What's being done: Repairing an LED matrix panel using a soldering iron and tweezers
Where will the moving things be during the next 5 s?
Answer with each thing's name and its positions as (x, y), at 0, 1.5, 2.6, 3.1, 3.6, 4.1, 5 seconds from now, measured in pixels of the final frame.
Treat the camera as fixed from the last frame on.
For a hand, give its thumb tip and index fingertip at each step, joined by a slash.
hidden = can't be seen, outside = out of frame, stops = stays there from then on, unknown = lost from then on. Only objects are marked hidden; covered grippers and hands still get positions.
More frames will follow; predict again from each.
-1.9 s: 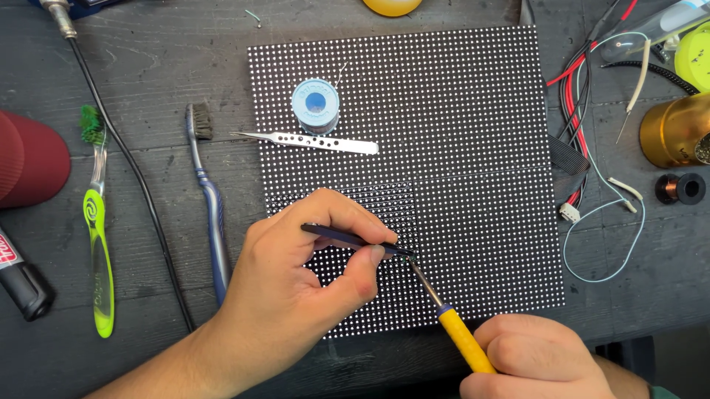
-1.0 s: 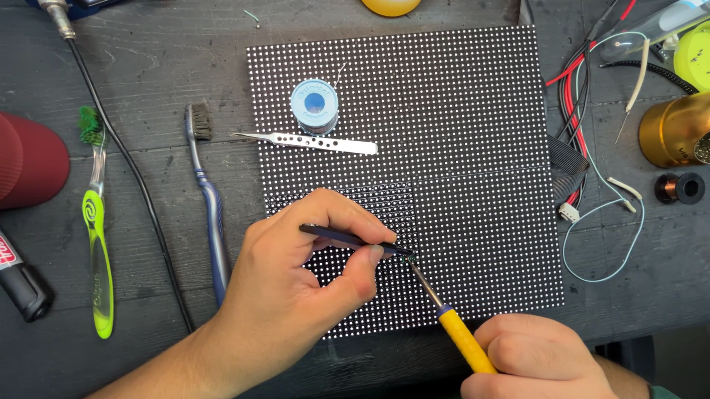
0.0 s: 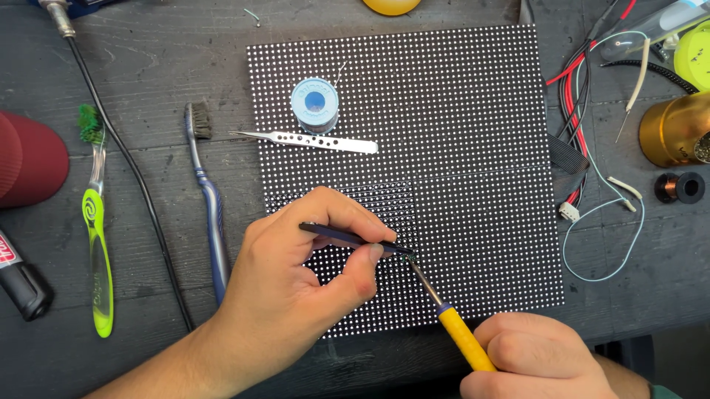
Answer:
yellow and blue soldering iron: (466, 341) (468, 343) (488, 340) (510, 340) (517, 338) (541, 339) outside
left hand: (375, 248)/(385, 237) (373, 249)/(383, 239) (375, 249)/(381, 238) (373, 246)/(382, 235) (373, 245)/(382, 234) (373, 237)/(381, 223) (372, 243)/(369, 226)
right hand: (479, 395)/(470, 389) (482, 396)/(471, 388) outside/(481, 388) outside/(491, 385) outside/(495, 385) outside/(514, 389) outside

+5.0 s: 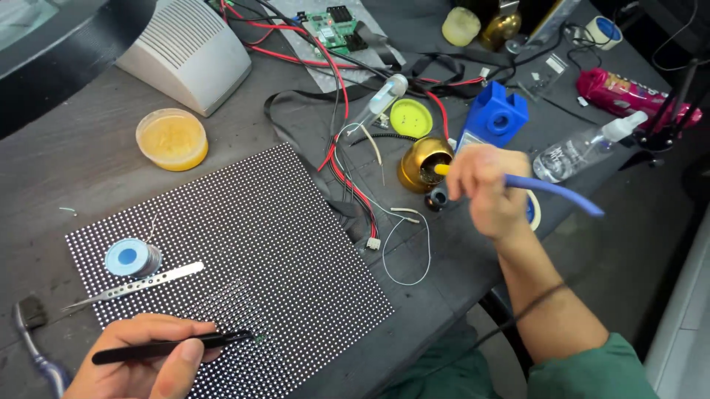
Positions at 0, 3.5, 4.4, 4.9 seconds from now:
black tweezers: (172, 347) (244, 334) (152, 331) (166, 351)
yellow and blue soldering iron: (466, 174) (537, 124) hidden hidden
left hand: (193, 346)/(185, 335) (215, 314)/(210, 319) (180, 328)/(177, 306) (200, 336)/(190, 323)
right hand: (483, 153)/(480, 200) (507, 258)/(500, 235) (308, 349)/(260, 304) (315, 362)/(257, 297)

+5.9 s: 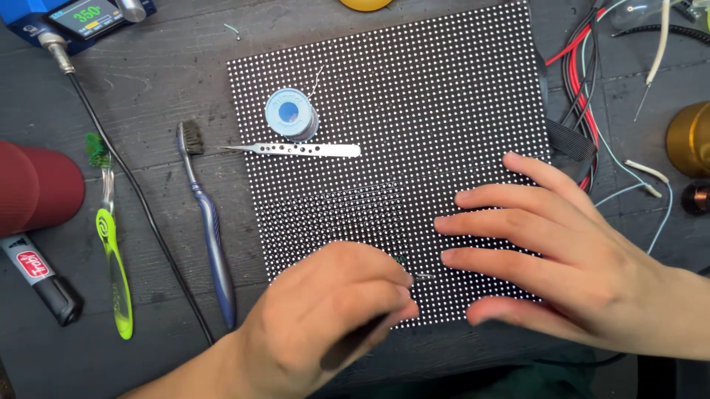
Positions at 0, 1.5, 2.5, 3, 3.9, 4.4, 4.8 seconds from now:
black tweezers: (361, 332) (349, 309) (365, 347) (372, 357) (366, 361) (371, 364) (372, 364)
left hand: (411, 313)/(405, 300) (392, 290)/(384, 281) (406, 327)/(395, 326) (410, 328)/(401, 325) (410, 333)/(394, 329) (412, 335)/(399, 329) (413, 330)/(400, 327)
right hand: (473, 320)/(449, 260) (466, 281)/(468, 261) (463, 284)/(463, 263) (459, 285)/(463, 261) unknown

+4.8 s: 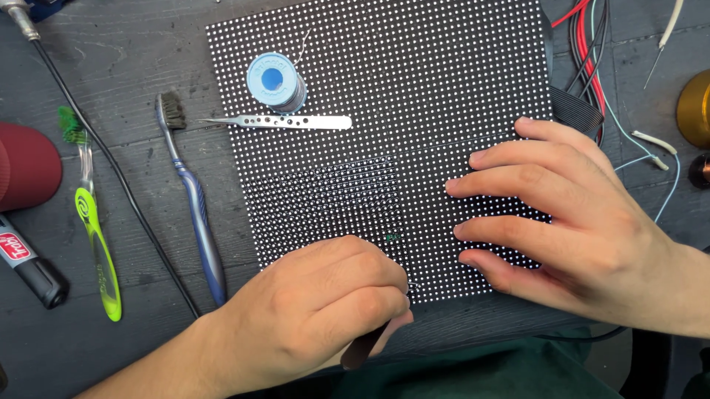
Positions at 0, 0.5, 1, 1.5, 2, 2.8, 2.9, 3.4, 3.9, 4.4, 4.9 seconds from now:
black tweezers: (367, 342) (366, 341) (366, 352) (415, 381) (395, 276) (358, 290) (344, 276) (295, 266) (315, 295) (342, 307) (355, 296)
left hand: (411, 307)/(397, 304) (409, 314)/(397, 305) (410, 323)/(402, 315) (445, 353)/(442, 340) (396, 292)/(387, 280) (388, 296)/(379, 274) (378, 290)/(372, 264) (343, 265)/(350, 252) (357, 253)/(373, 242) (370, 257)/(375, 243) (377, 259)/(386, 242)

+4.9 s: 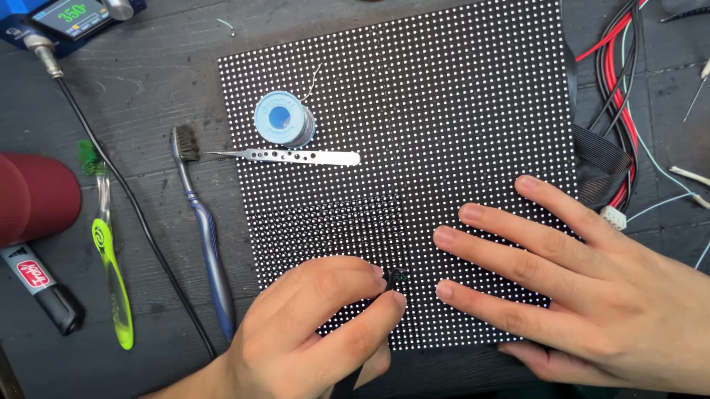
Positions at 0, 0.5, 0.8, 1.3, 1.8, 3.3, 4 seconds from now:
black tweezers: (357, 366) (389, 297) (394, 299) (399, 296) stops
left hand: (382, 323)/(393, 304) (394, 330)/(401, 303) (399, 325)/(405, 304) (401, 318)/(412, 304) (397, 315)/(410, 304) (400, 316)/(407, 302) (403, 321)/(410, 304)
right hand: (497, 336)/(442, 292) (504, 326)/(446, 289) (513, 324)/(451, 285) (514, 320)/(458, 286) stops

